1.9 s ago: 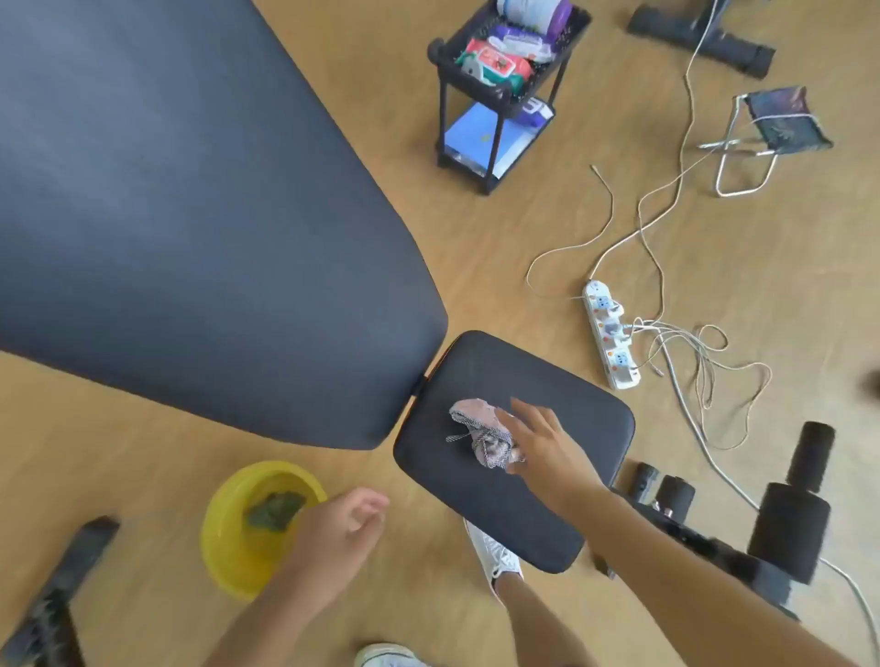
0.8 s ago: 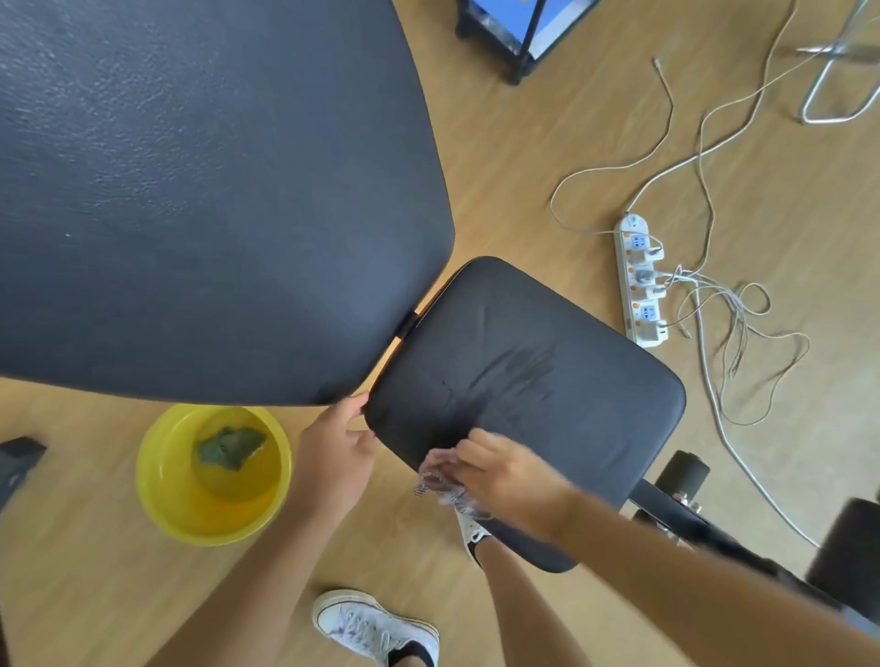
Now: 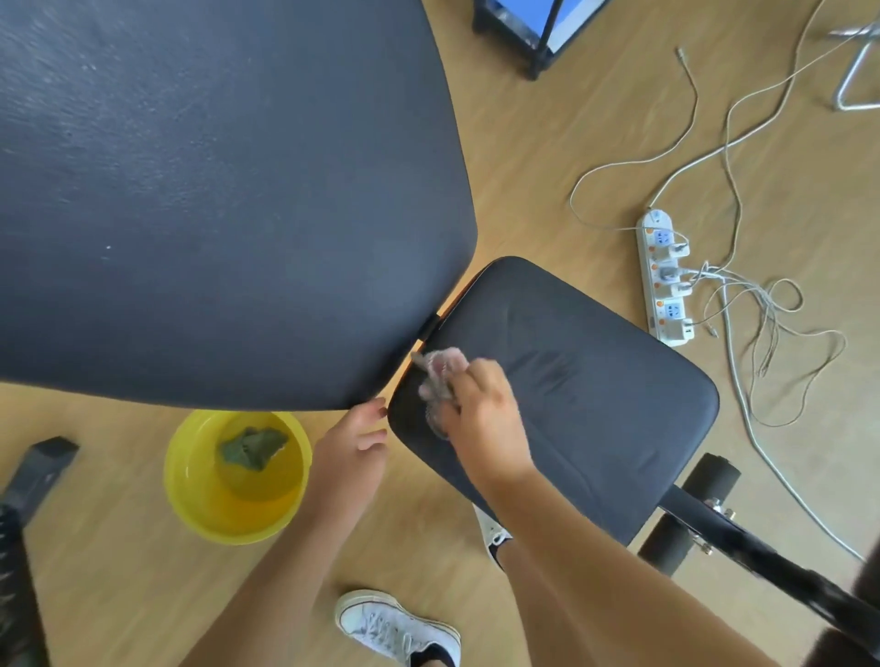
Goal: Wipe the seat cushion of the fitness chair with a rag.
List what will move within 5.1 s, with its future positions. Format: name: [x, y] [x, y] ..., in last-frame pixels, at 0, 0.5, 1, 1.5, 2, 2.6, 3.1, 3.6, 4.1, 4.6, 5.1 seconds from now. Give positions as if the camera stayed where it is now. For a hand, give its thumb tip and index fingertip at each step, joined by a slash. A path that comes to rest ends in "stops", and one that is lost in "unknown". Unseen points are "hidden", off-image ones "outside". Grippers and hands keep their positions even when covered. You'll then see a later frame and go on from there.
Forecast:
pink and grey striped rag: [440, 380] [459, 454] [497, 548] [544, 555] [622, 498] [527, 325] [519, 312] [487, 240] [551, 265] [693, 358] [699, 367]
left hand: [370, 442]/[384, 398] [395, 410]/[386, 389] [403, 416]/[387, 396] [409, 416]/[390, 398] [409, 417]/[389, 397] [407, 414]/[390, 397] [404, 413]/[389, 397] [403, 410]/[389, 393] [405, 412]/[391, 397] [408, 417]/[394, 402] [409, 423]/[395, 401]
right hand: [462, 395]/[459, 383] [465, 452]/[456, 462] [503, 503]/[495, 513] [542, 529]/[537, 522] [633, 500]/[617, 491] [541, 335]/[540, 346] [539, 314]/[531, 319] [505, 250]/[518, 254] [541, 272]/[563, 274] [676, 376]/[703, 366] [671, 377]/[707, 374]

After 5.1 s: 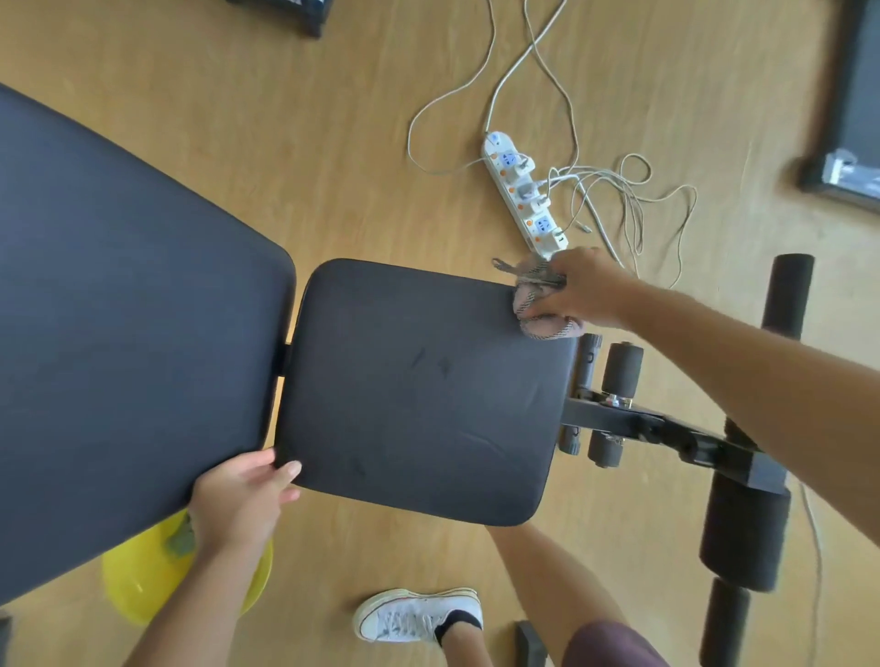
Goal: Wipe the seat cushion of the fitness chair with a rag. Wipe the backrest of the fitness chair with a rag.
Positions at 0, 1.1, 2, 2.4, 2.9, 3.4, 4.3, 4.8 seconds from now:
pink and grey striped rag: [540, 298] [533, 521] [508, 533] [570, 349] [532, 518] [242, 654] outside outside
left hand: [302, 467]/[283, 450] [300, 463]/[279, 449] [289, 463]/[274, 450] [292, 464]/[277, 453] [293, 469]/[278, 455] outside outside outside
right hand: [523, 316]/[553, 300] [521, 495]/[515, 523] [484, 505]/[479, 536] [552, 347]/[555, 343] [506, 508]/[525, 523] [265, 635]/outside outside outside

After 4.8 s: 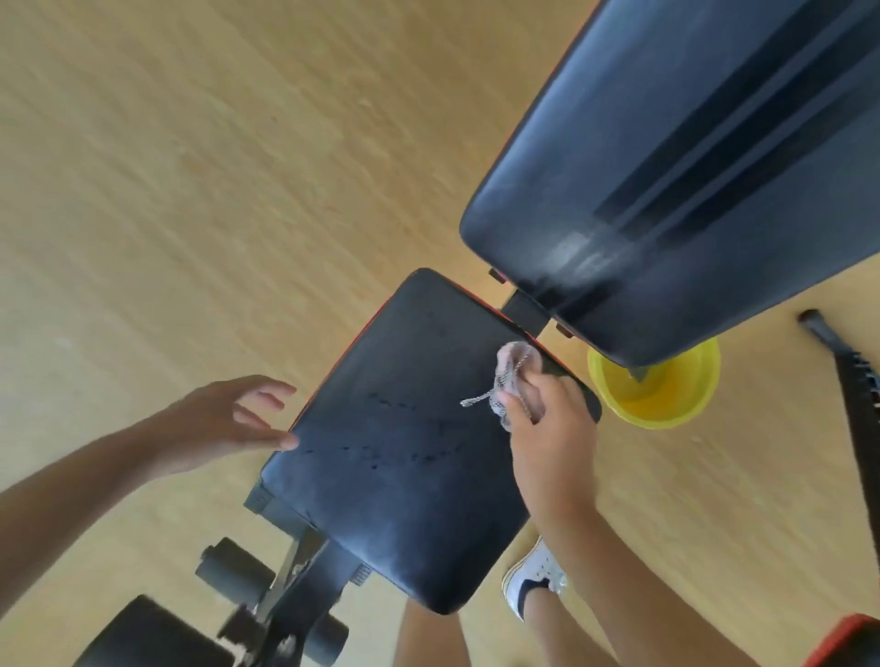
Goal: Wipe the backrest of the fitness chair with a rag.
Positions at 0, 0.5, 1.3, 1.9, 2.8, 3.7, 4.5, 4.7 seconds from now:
pink and grey striped rag: [514, 380] [401, 470] [392, 380] [262, 485] [378, 441] [453, 496] [568, 419] [401, 466]
left hand: [298, 450]/[302, 400] [280, 474]/[280, 455] [279, 469]/[277, 453] [227, 455]/[267, 450] [285, 479]/[281, 456] [291, 461]/[281, 449] [298, 455]/[287, 447] [298, 460]/[286, 447]
right hand: [508, 402]/[518, 377] [391, 470]/[396, 495] [392, 375]/[398, 374] [284, 457]/[288, 463] [395, 448]/[386, 431] [497, 467]/[503, 474] [577, 423]/[585, 432] [422, 466]/[412, 456]

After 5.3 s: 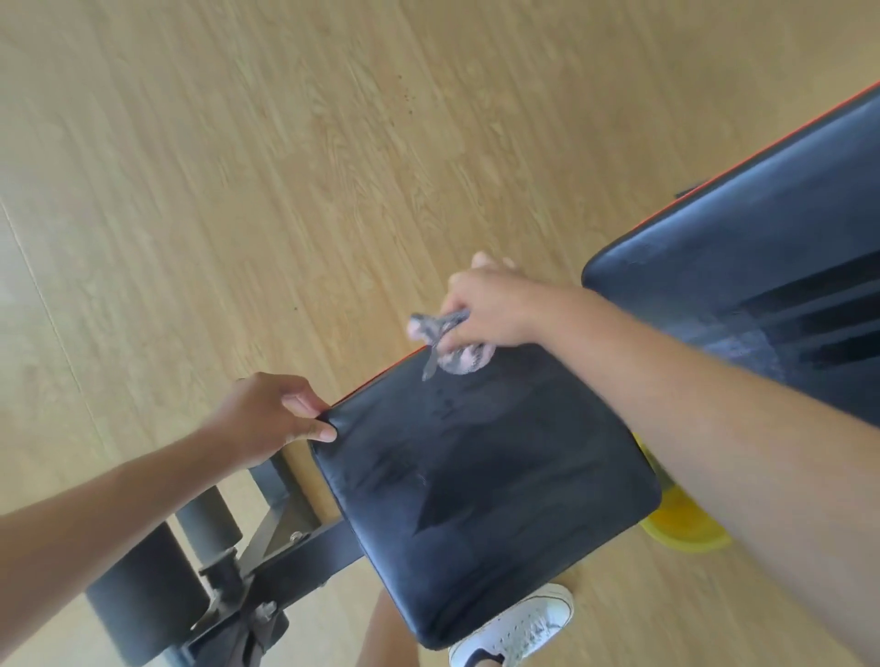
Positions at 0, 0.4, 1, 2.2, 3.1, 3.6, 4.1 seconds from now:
pink and grey striped rag: [454, 341] [418, 367] [605, 409] [577, 558] [418, 651] [326, 493] [344, 511]
right hand: [433, 348]/[442, 342] [398, 376]/[427, 360] [587, 405]/[603, 422] [564, 541]/[563, 590] [396, 631]/outside [360, 522]/[358, 508] [385, 504]/[371, 506]

